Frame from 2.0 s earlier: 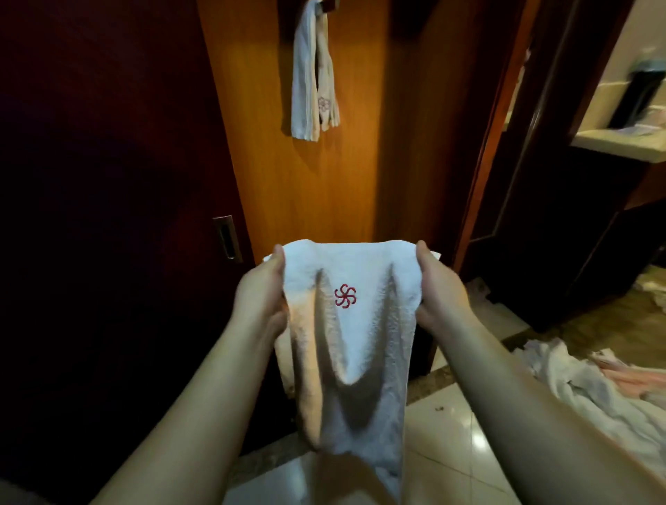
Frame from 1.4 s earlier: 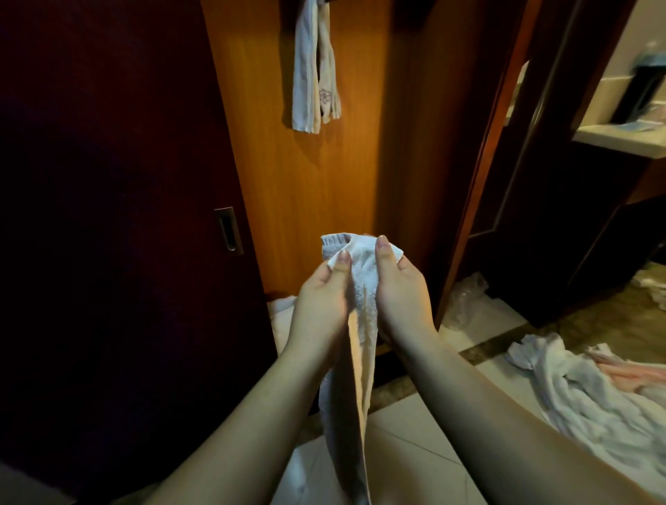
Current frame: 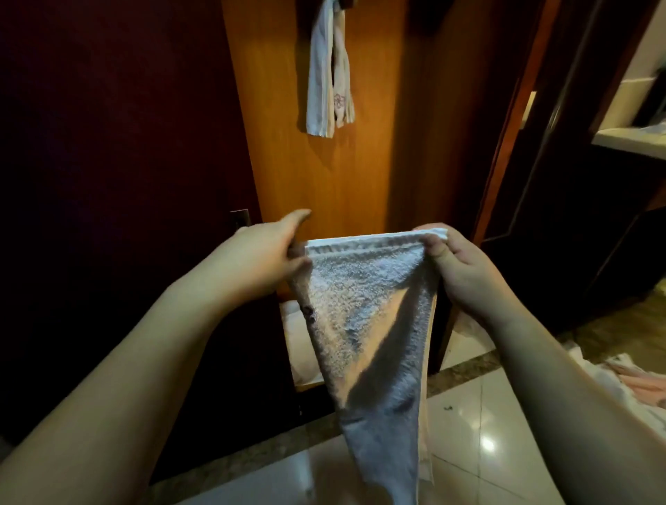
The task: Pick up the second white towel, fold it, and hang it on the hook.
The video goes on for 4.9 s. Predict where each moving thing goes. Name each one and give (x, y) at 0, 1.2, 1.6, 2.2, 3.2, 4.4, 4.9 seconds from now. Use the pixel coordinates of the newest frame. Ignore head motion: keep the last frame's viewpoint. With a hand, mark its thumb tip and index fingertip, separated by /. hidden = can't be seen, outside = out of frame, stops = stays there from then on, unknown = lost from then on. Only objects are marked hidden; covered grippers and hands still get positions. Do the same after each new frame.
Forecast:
white towel with red flower logo: (373, 349) (356, 360) (354, 371) (378, 368) (371, 310) (357, 277) (367, 296)
left hand: (313, 256)/(312, 209) (294, 245)/(291, 248) (326, 280)/(324, 281) (379, 302)/(384, 277) (363, 226)/(365, 217) (327, 132)/(329, 137) (322, 157)/(319, 167)
right hand: (425, 228)/(404, 233) (389, 275)/(366, 265) (382, 275)/(369, 279) (392, 250)/(355, 262) (362, 184)/(346, 170) (372, 272)/(376, 271) (388, 335)/(360, 334)

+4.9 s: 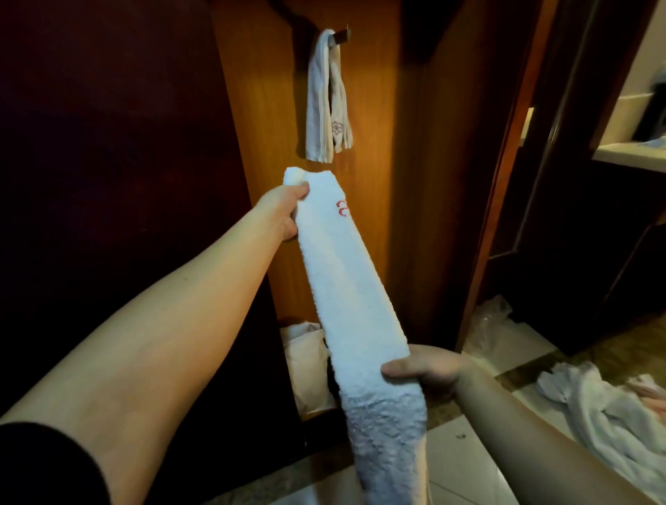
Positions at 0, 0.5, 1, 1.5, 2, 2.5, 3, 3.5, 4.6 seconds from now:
white towel with red flower logo: (364, 333) (387, 276) (391, 222) (408, 227) (390, 240) (387, 244) (387, 259) (385, 215) (384, 117)
left hand: (316, 190)/(314, 199) (338, 256)/(351, 274) (382, 302)/(351, 257) (285, 319)/(290, 305) (270, 299)/(274, 284) (273, 292)/(278, 281) (272, 307)/(275, 323) (323, 345)/(317, 328) (347, 116)/(354, 114)
right hand: (385, 380)/(358, 376) (390, 242)/(383, 238) (403, 181)/(403, 182) (453, 177)/(460, 179) (466, 190)/(456, 186) (472, 201)/(460, 192) (461, 213)/(449, 212) (429, 178)/(416, 183) (419, 106)/(416, 128)

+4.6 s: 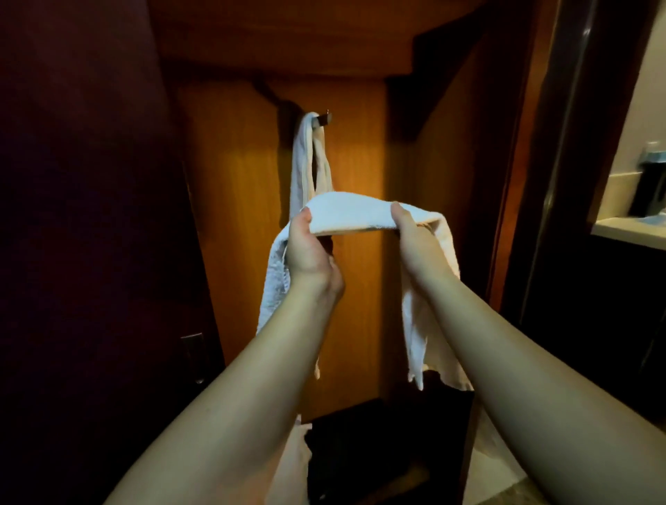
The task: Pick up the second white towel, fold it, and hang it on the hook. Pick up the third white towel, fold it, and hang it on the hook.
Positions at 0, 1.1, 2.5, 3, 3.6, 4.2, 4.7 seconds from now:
white towel with red flower logo: (354, 213) (321, 86) (319, 149) (327, 168) stops
left hand: (312, 210)/(321, 207) (287, 83)/(300, 98) (320, 167)/(339, 192) (357, 278)/(352, 282) (443, 409)/(438, 411) (582, 504)/outside outside/(660, 503)
right hand: (397, 199)/(396, 217) (351, 76)/(348, 88) (332, 161)/(327, 187) (390, 267)/(392, 267) (490, 441)/(498, 437) outside outside

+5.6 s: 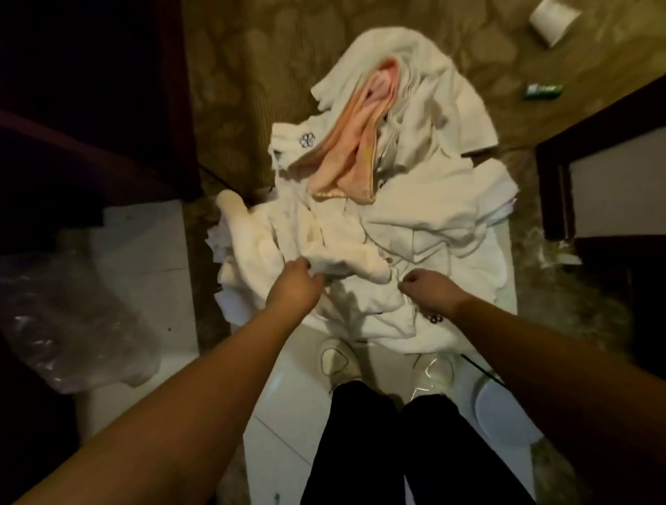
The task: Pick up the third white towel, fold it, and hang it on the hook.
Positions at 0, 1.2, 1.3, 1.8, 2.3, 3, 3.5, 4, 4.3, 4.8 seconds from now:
white towel with red flower logo: (338, 258) (371, 321) (371, 330) hidden hidden hidden hidden hidden hidden hidden
left hand: (321, 272)/(310, 270) (338, 363)/(336, 324) (273, 411)/(306, 379) unknown
right hand: (399, 284)/(405, 287) (337, 338)/(342, 345) (329, 378)/(331, 402) unknown

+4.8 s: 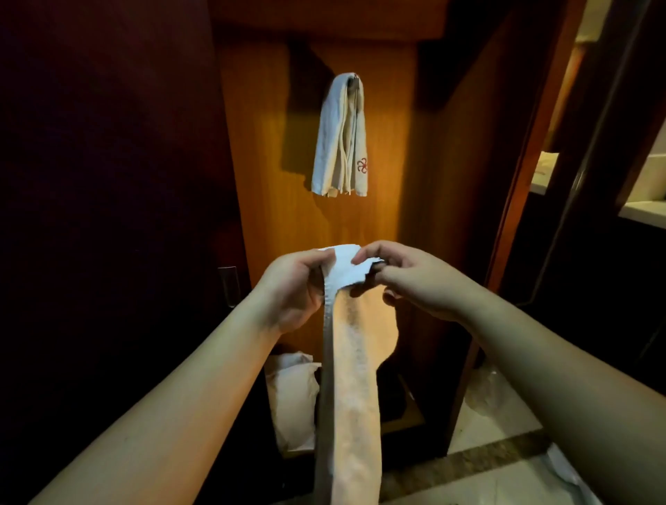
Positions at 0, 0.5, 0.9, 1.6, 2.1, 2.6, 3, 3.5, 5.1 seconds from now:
white towel with red flower logo: (356, 370) (377, 372) (376, 375) (347, 364) (367, 365) (393, 348) (403, 364) (384, 387) (404, 398)
left hand: (330, 257)/(349, 257) (349, 258)/(366, 265) (362, 286)/(376, 275) (326, 261)/(343, 258) (315, 262)/(324, 252) (332, 251)/(348, 248) (332, 257)/(346, 252) (337, 291)/(347, 286) (349, 320)/(371, 331)
right hand: (370, 275)/(354, 269) (359, 257)/(363, 262) (353, 254)/(357, 257) (411, 343)/(405, 341) (434, 260)/(438, 253) (474, 242)/(469, 240) (476, 244)/(470, 248) (452, 319)/(420, 314) (432, 308)/(400, 334)

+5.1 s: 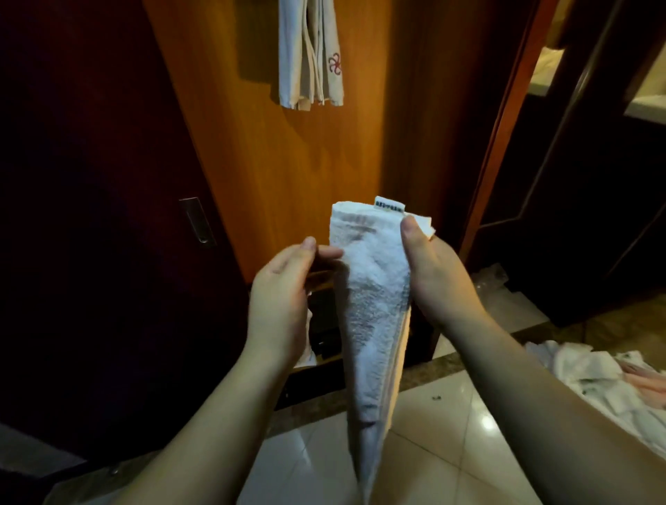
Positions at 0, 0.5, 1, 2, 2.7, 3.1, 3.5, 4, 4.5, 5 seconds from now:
white towel with red flower logo: (375, 318) (413, 304) (384, 289) (389, 316) (394, 237) (364, 115) (384, 97) (399, 83) (383, 35) outside
left hand: (313, 239)/(338, 250) (387, 196)/(394, 187) (390, 180)/(397, 186) (352, 153)/(343, 167) (296, 193)/(326, 209) (389, 184)/(410, 187) (318, 127)/(351, 116) (328, 71)/(346, 92) outside/(315, 29) outside
right hand: (406, 216)/(372, 250) (451, 142)/(413, 201) (424, 228)/(378, 252) (429, 318)/(381, 306) (411, 165)/(386, 167) (396, 36)/(369, 66) (433, 38)/(413, 67) (467, 63)/(463, 79) (451, 23)/(441, 29) outside

